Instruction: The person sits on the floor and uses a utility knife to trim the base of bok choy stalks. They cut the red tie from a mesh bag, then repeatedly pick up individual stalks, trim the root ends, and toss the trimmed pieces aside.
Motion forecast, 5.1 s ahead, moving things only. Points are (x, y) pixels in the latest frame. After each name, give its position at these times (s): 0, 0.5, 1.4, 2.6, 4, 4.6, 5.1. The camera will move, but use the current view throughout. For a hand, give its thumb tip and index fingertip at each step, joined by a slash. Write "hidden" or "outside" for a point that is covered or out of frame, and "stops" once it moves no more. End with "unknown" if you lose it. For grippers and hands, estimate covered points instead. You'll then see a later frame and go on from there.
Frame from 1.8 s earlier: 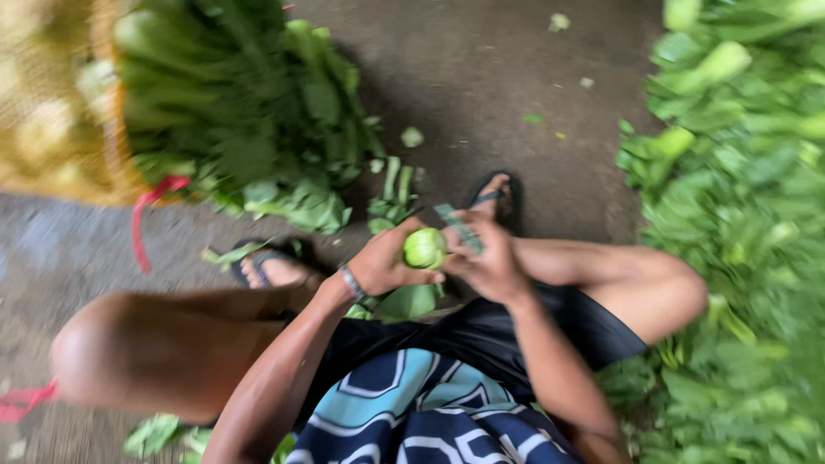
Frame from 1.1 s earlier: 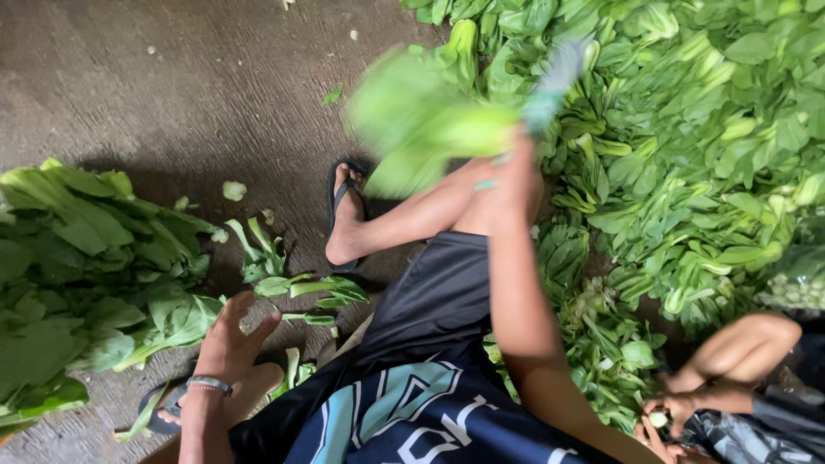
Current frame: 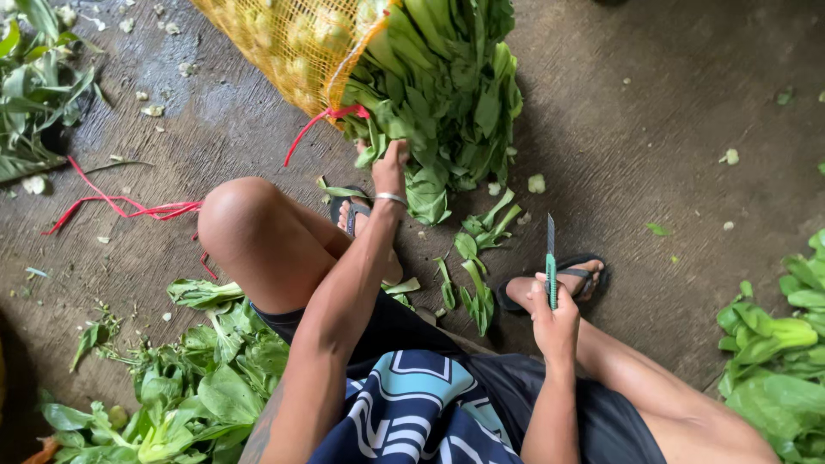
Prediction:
green utility knife: (550, 266) (548, 267) (627, 285) (598, 284) (676, 275) (577, 246) (606, 277)
small bok choy stalk: hidden hidden (494, 247) (527, 318) (445, 266) stops
bok choy stalk: hidden hidden (483, 146) (483, 146) (526, 233) (535, 279) (507, 289)
left hand: (398, 134)/(361, 129) (393, 99)/(355, 112) (484, 253)/(502, 243) (503, 294)/(505, 261) (520, 148)/(550, 180) (530, 325)/(552, 243) (525, 281)/(543, 248)
right hand: (535, 284)/(535, 275) (533, 286)/(535, 277) (593, 297)/(595, 288) (562, 324)/(563, 296) (611, 297)/(630, 277) (547, 296)/(568, 279) (583, 296)/(605, 281)

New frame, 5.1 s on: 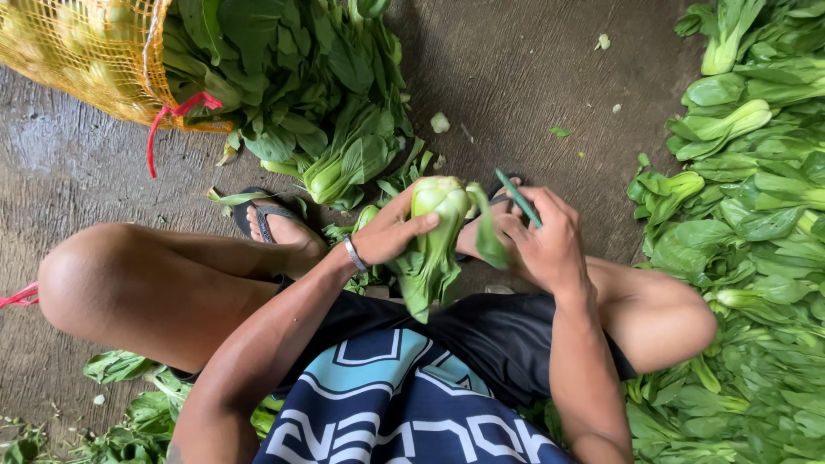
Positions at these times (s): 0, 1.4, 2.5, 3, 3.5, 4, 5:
green utility knife: (513, 192) (482, 231) (571, 194) (562, 206) (651, 249) (648, 240) (505, 187)
bok choy stalk: (433, 235) (438, 220) (494, 262) (493, 238) (529, 239) hidden hidden
thick bok choy stalk: (348, 165) (348, 165) (348, 165) (348, 165) (397, 163) (453, 167) (502, 203)
left hand: (442, 223)/(451, 183) (449, 255)/(451, 212) (423, 229)/(419, 212) (354, 188)/(326, 160) (335, 197)/(306, 158) (358, 174)/(335, 142) (448, 240)/(436, 176)
right hand: (498, 217)/(514, 195) (497, 238)/(512, 221) (559, 247)/(535, 213) (515, 235)/(540, 211) (617, 274)/(626, 267) (590, 254)/(605, 238) (471, 243)/(482, 187)

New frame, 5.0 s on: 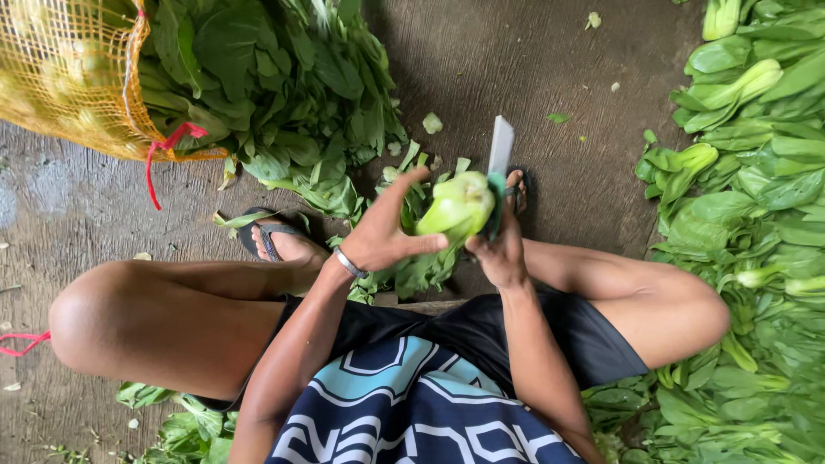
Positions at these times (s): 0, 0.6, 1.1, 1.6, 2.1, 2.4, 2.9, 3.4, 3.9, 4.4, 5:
green utility knife: (496, 183) (458, 227) (469, 228) (475, 225) (476, 215) (459, 174) (446, 172) (486, 180) (443, 223) (447, 229) (523, 166)
thick bok choy stalk: (454, 217) (416, 200) (417, 208) (422, 215) (436, 232) (432, 241) (438, 219) (392, 188) (407, 197) (407, 203) (404, 229)
left hand: (444, 243)/(426, 179) (445, 242)/(432, 187) (440, 248)/(437, 192) (434, 255)/(439, 207) (436, 263)/(449, 210) (431, 232)/(434, 208) (443, 261)/(429, 210) (423, 224)/(396, 177) (437, 236)/(417, 179) (429, 237)/(412, 175) (434, 255)/(426, 194)
right hand: (467, 244)/(475, 185) (471, 240)/(481, 213) (480, 238)/(489, 211) (492, 228)/(497, 210) (476, 245)/(475, 206) (466, 231)/(454, 196) (448, 230)/(451, 208) (477, 215)/(496, 197) (453, 238)/(472, 224) (457, 243)/(476, 225) (517, 182)/(529, 177)

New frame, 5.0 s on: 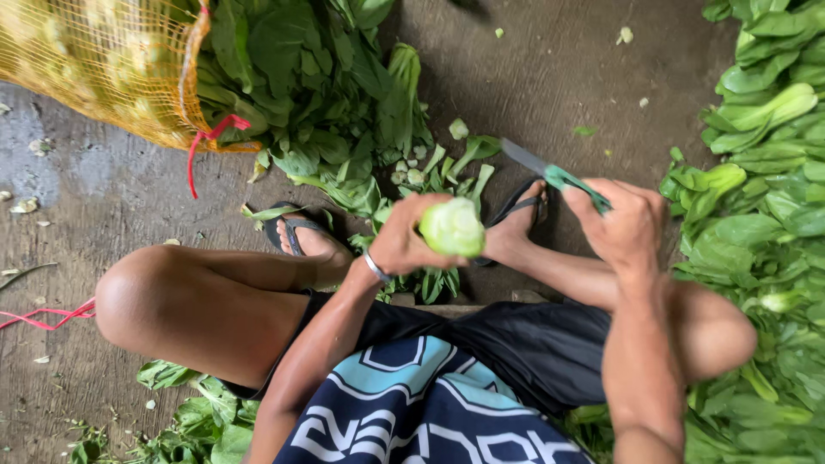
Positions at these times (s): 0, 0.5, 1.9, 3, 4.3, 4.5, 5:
green utility knife: (557, 177) (491, 195) (515, 197) (723, 197) (517, 210) (536, 213) (495, 224)
thick bok choy stalk: (450, 229) (465, 231) (460, 214) hidden hidden hidden hidden
bok choy stalk: hidden hidden hidden hidden (424, 94) (462, 168) (460, 221)
left hand: (461, 259)/(456, 198) (474, 269)/(465, 207) (465, 248)/(459, 194) (366, 130)/(328, 108) (425, 114)/(413, 70) (471, 176)/(469, 137) (462, 228)/(458, 175)
right hand: (550, 192)/(562, 188) (486, 233)/(512, 193) (493, 222)/(509, 189) (700, 212)/(686, 208) (506, 229)/(505, 218) (532, 224)/(538, 202) (502, 241)/(517, 213)

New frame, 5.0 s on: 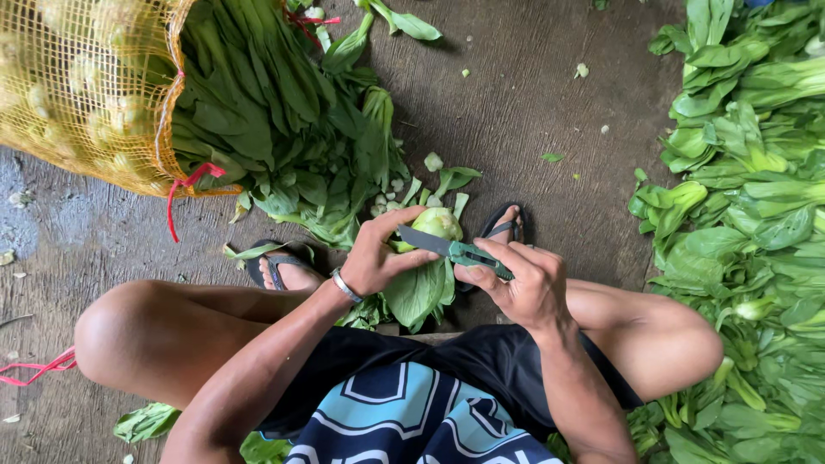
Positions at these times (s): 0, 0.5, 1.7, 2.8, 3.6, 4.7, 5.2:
green utility knife: (459, 253) (463, 259) (485, 233) (447, 224) (456, 245) (522, 240) (430, 270)
bok choy stalk: (429, 251) (425, 256) (424, 283) (424, 266) (413, 272) (416, 272) (418, 293)
left hand: (431, 258)/(425, 209) (428, 272)/(425, 223) (423, 285)/(435, 252) (426, 261)/(427, 234) (420, 271)/(431, 245) (422, 295)/(426, 260) (427, 322)/(423, 271)
right hand: (466, 269)/(480, 241) (471, 274)/(483, 244) (464, 258)/(469, 228) (435, 271)/(442, 248) (458, 265)/(471, 232) (519, 245)/(525, 234) (417, 295)/(430, 277)

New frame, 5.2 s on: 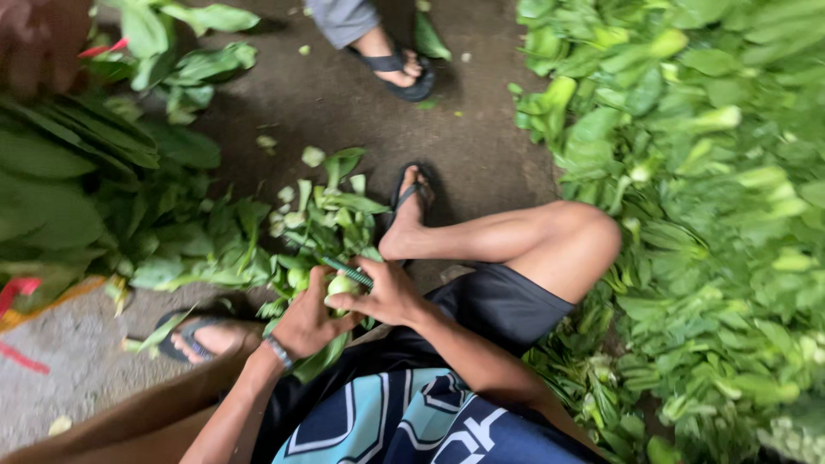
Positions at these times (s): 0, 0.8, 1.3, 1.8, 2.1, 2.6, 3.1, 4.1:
green utility knife: (340, 267) (582, 154) (388, 225) (380, 216) (379, 212) (369, 216) (373, 217) (398, 184)
large leafy bok choy stalk: hidden hidden hidden hidden hidden (40, 143) outside (329, 253)
yellow mesh bag of bok choy: (19, 206) (19, 206) (19, 206) (19, 206) outside outside outside outside
left hand: (361, 317)/(338, 269) (267, 264)/(241, 222) (42, 214)/outside (106, 147)/(20, 136) outside (0, 140)/outside outside (250, 218)/(274, 191)
right hand: (336, 298)/(346, 273) (522, 182)/(525, 181) (376, 247)/(371, 231) (369, 241)/(368, 221) (369, 239)/(367, 220) (363, 242)/(361, 222) (365, 243)/(365, 223) (387, 216)/(385, 206)

